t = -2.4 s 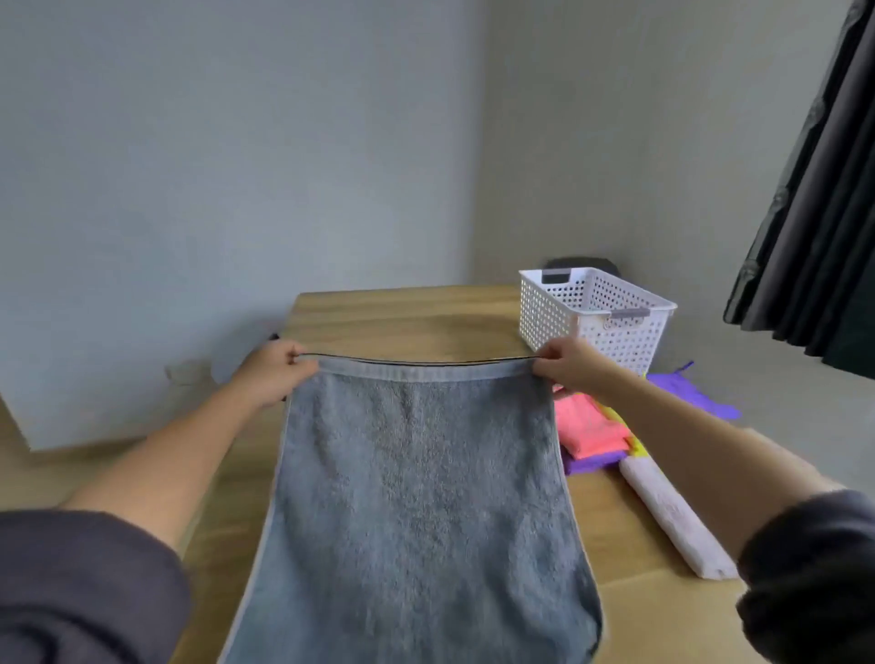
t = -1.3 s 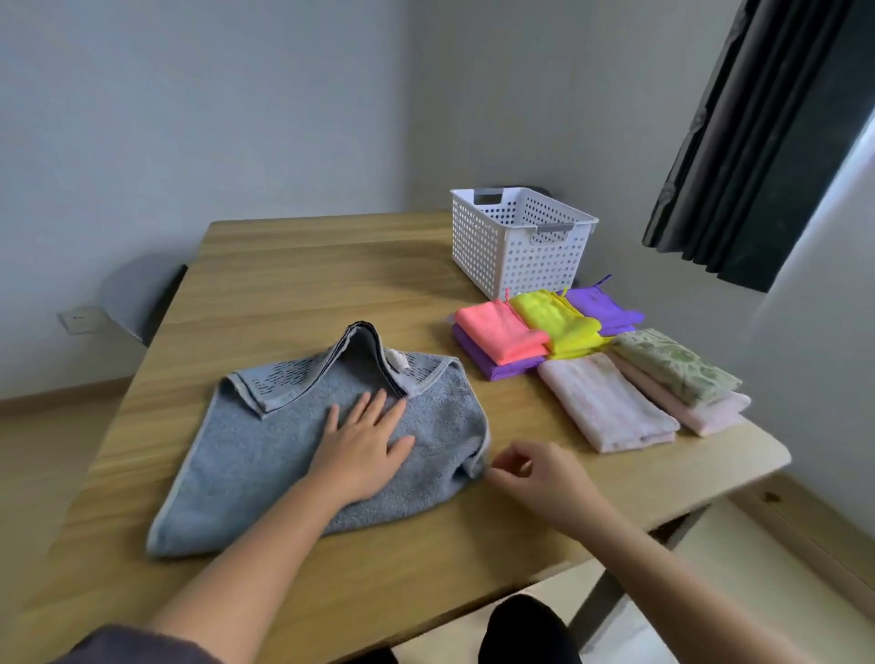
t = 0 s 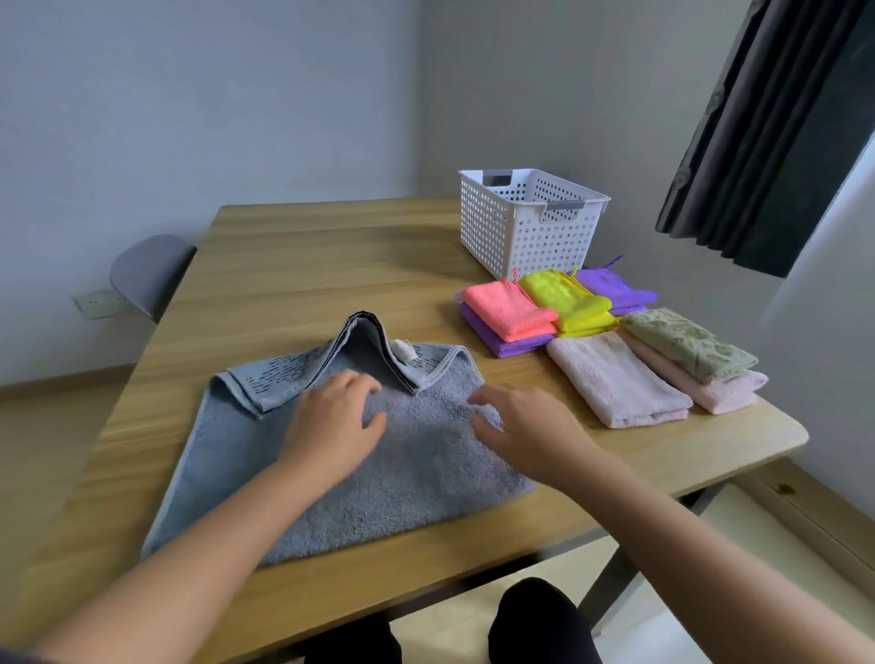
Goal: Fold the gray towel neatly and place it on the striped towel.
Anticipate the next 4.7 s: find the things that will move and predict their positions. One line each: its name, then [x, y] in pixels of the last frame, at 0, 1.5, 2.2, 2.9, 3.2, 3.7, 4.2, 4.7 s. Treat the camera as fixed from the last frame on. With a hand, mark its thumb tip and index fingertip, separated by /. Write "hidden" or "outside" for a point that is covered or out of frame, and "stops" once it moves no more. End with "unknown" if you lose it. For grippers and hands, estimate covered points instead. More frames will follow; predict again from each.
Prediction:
gray towel: [362, 459] [324, 175] [332, 160] [362, 440] [364, 428] [369, 405] [375, 409] [370, 417]
left hand: [388, 404]/[382, 377] [156, 18]/[172, 43] [168, 79]/[180, 103] [206, 434]/[222, 442] [226, 370]/[227, 400] [254, 346]/[236, 368] [317, 349]/[314, 320] [351, 394]/[327, 366]
right hand: [470, 411]/[467, 396] [468, 50]/[461, 65] [493, 105]/[489, 115] [509, 399]/[494, 408] [493, 350]/[481, 358] [480, 332]/[485, 340] [436, 348]/[445, 319] [399, 381]/[410, 351]

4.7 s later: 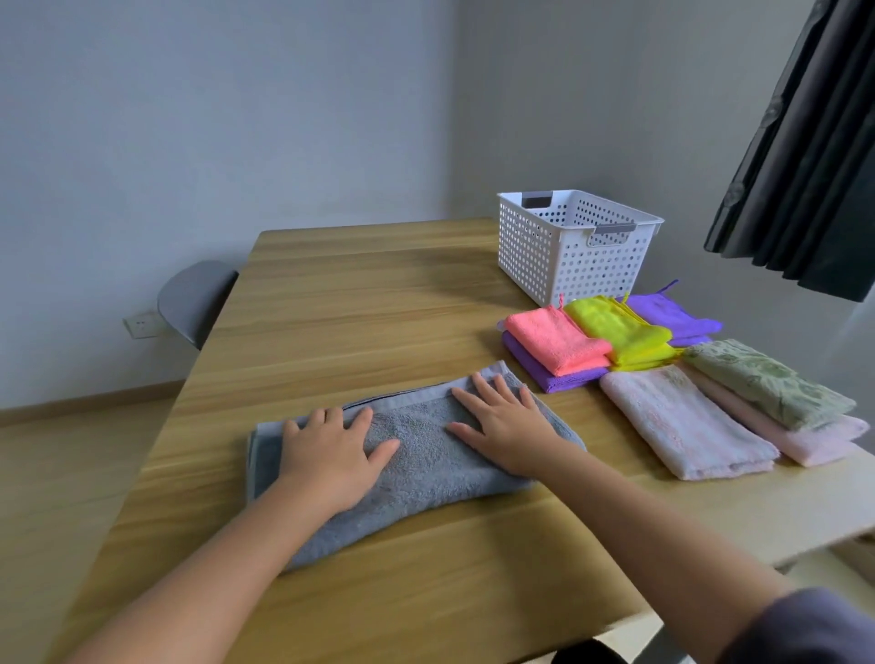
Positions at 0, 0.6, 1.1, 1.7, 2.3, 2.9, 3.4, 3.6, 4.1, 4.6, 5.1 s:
gray towel: [413, 459] [442, 485] [449, 466] [446, 448] [446, 447] [459, 508] [459, 495] [452, 480] [453, 468] [448, 464] [449, 475]
left hand: [393, 435]/[367, 401] [415, 450]/[403, 406] [408, 370]/[389, 348] [409, 371]/[394, 337] [436, 505]/[428, 446] outside/[444, 559] [408, 521]/[383, 572] [396, 474]/[373, 521] [377, 479]/[371, 430] [438, 484]/[421, 432] [390, 387]/[380, 386]
right hand: [444, 421]/[454, 386] [457, 410]/[458, 381] [428, 374]/[445, 349] [440, 366]/[445, 338] [477, 497]/[469, 452] [554, 647]/[503, 556] [547, 503]/[532, 503] [522, 446]/[529, 462] [524, 450]/[532, 428] [477, 476]/[478, 457] [475, 380]/[485, 374]

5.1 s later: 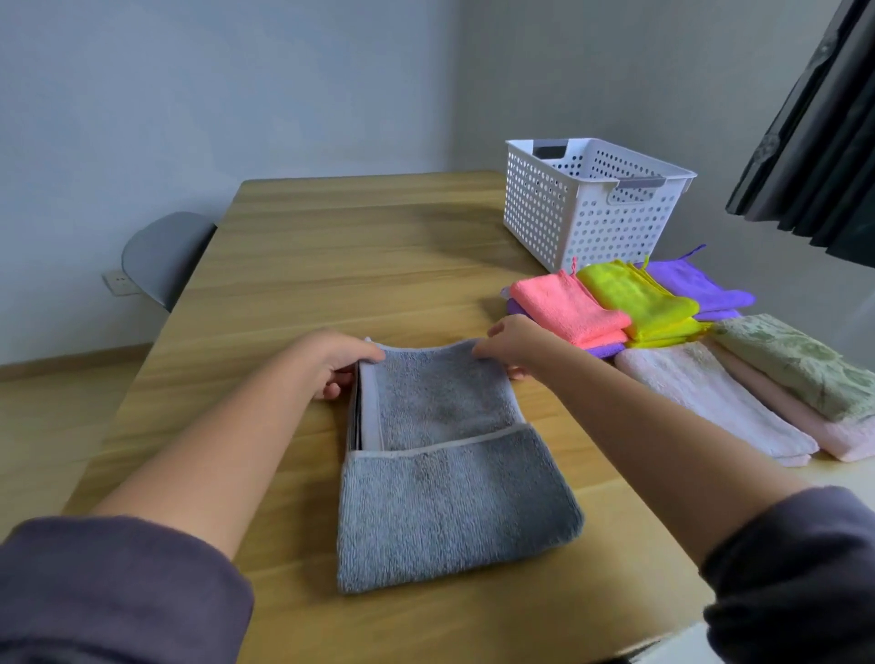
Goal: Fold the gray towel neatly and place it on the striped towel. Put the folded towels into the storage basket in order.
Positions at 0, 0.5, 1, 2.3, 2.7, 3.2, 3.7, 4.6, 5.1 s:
gray towel: [444, 459] [450, 451] [460, 517] [563, 452] [618, 436] [623, 421] stops
left hand: [381, 361]/[368, 361] [382, 354]/[396, 312] [373, 568]/[386, 533] [511, 410]/[494, 358] [469, 445]/[456, 395] [447, 490]/[424, 410] [414, 495]/[408, 435] [401, 403]/[419, 383] [543, 175]/[563, 157]
right hand: [476, 355]/[487, 347] [519, 344]/[502, 325] [565, 546]/[537, 523] [573, 441]/[577, 369] [569, 445]/[565, 383] [469, 483]/[465, 401] [449, 491]/[449, 431] [476, 380]/[465, 360] [570, 192]/[581, 192]

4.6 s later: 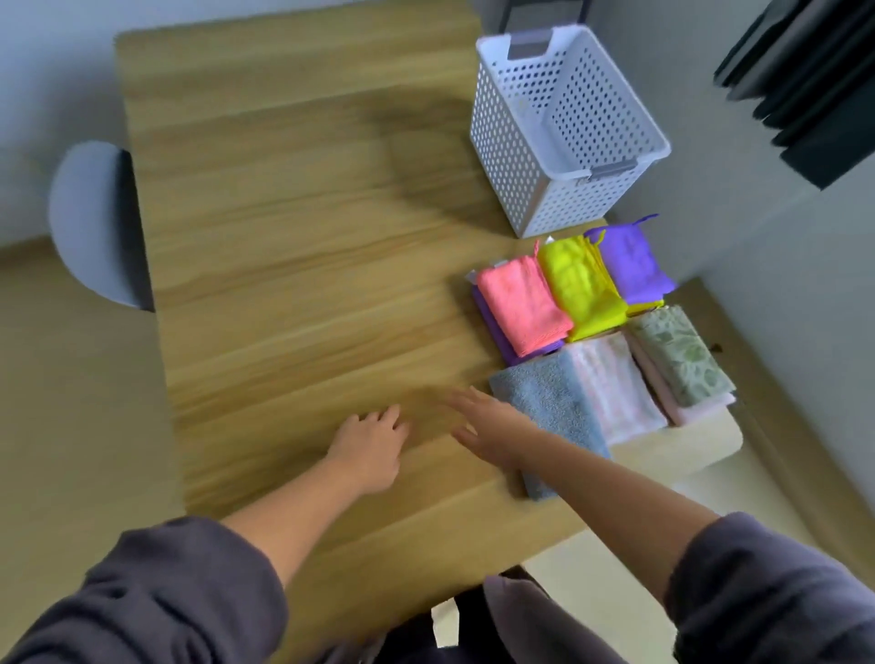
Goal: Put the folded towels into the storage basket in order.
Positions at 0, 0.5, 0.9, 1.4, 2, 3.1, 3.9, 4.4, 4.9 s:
gray towel: [554, 411] [554, 411] [554, 411] [554, 411] [554, 411] [554, 411] [539, 440] [552, 440] [573, 359]
white perforated storage basket: [563, 130] [563, 130] [473, 127] [342, 210] [322, 334] [334, 414] stops
pale pink striped towel: [615, 387] [615, 387] [615, 387] [615, 387] [615, 387] [615, 387] [609, 417] [628, 413] [668, 340]
left hand: [401, 448]/[409, 412] [516, 159]/[540, 126] [498, 160]/[476, 158] [408, 255]/[362, 262] [403, 402]/[355, 399] [592, 455]/[600, 444] [534, 431]/[489, 413] [562, 422]/[529, 414] [593, 344]/[556, 312]
right hand: [453, 425]/[442, 391] [541, 187]/[553, 174] [525, 177]/[537, 188] [428, 267]/[444, 259] [431, 411]/[453, 396] [609, 435]/[600, 401] [639, 411]/[646, 389] [624, 394]/[636, 397] [646, 317]/[644, 316]

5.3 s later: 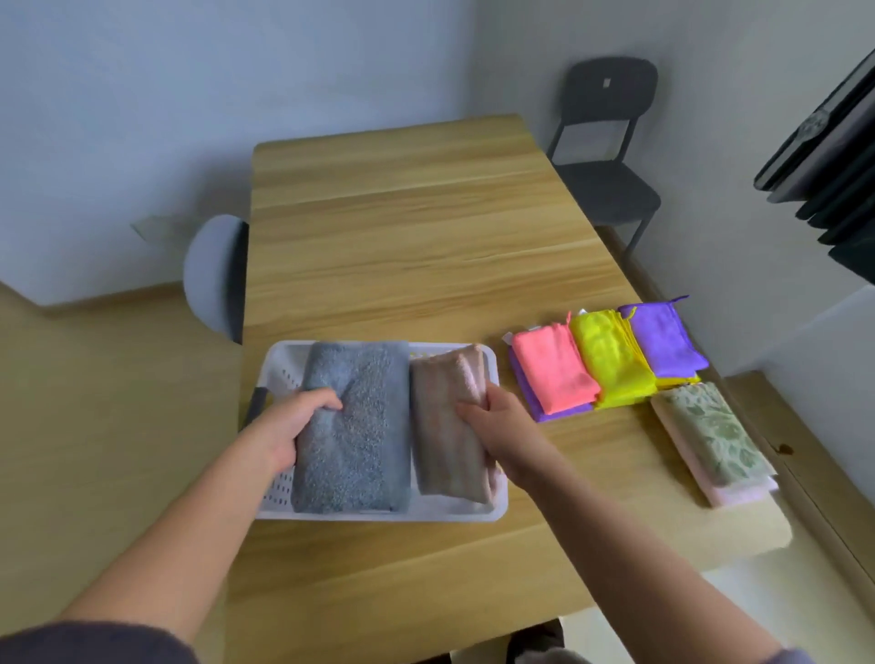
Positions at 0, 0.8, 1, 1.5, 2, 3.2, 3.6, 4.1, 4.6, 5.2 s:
gray towel: [354, 427] [351, 461] [344, 463] [340, 442] stops
pale pink striped towel: [451, 426] [432, 451] [430, 451] [408, 444] [408, 446] [447, 437] stops
purple cloth: [663, 340] [663, 340] [663, 340] [663, 340] [663, 340] [663, 340] [663, 340] [670, 335] [721, 310] [555, 341]
yellow cloth: [678, 381] [678, 381] [678, 381] [678, 381] [678, 381] [678, 381] [678, 381] [684, 379] [720, 355] [509, 357]
left hand: [344, 412]/[347, 405] [317, 432]/[300, 394] [383, 464]/[385, 408] [377, 474]/[360, 402] [360, 518]/[367, 418] [541, 335]/[539, 344] [667, 348]/[661, 336] [672, 348]/[660, 334] [671, 314]/[662, 308] [525, 317]/[526, 321]
right hand: [460, 407]/[452, 406] [445, 431]/[436, 423] [444, 433]/[433, 423] [422, 411]/[418, 418] [409, 449]/[406, 397] [605, 386]/[589, 364] [708, 348]/[715, 337] [672, 342]/[671, 350] [725, 314]/[723, 307] [556, 343]/[549, 331]

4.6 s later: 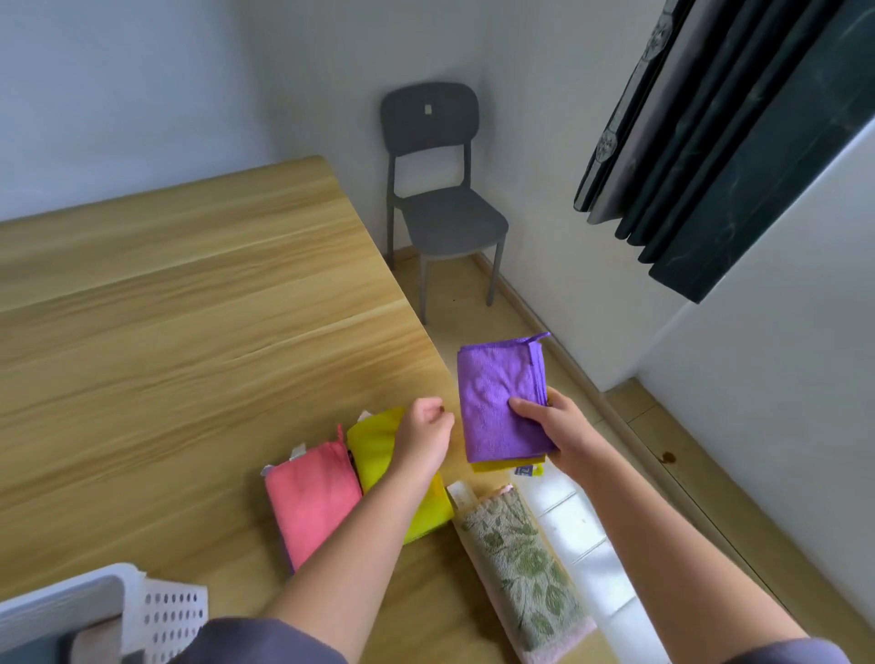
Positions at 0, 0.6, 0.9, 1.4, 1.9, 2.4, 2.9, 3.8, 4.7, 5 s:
purple cloth: [503, 400] [85, 649] outside outside outside outside outside outside outside outside
yellow cloth: [506, 464] outside outside outside outside outside stops
left hand: [447, 415]/[444, 403] [18, 619]/[50, 607] outside outside outside outside outside/[121, 638] outside outside outside
right hand: [507, 406]/[507, 393] outside/[80, 627] outside outside outside outside outside/[133, 630] outside/[84, 636] outside/[108, 636] outside/[72, 637]

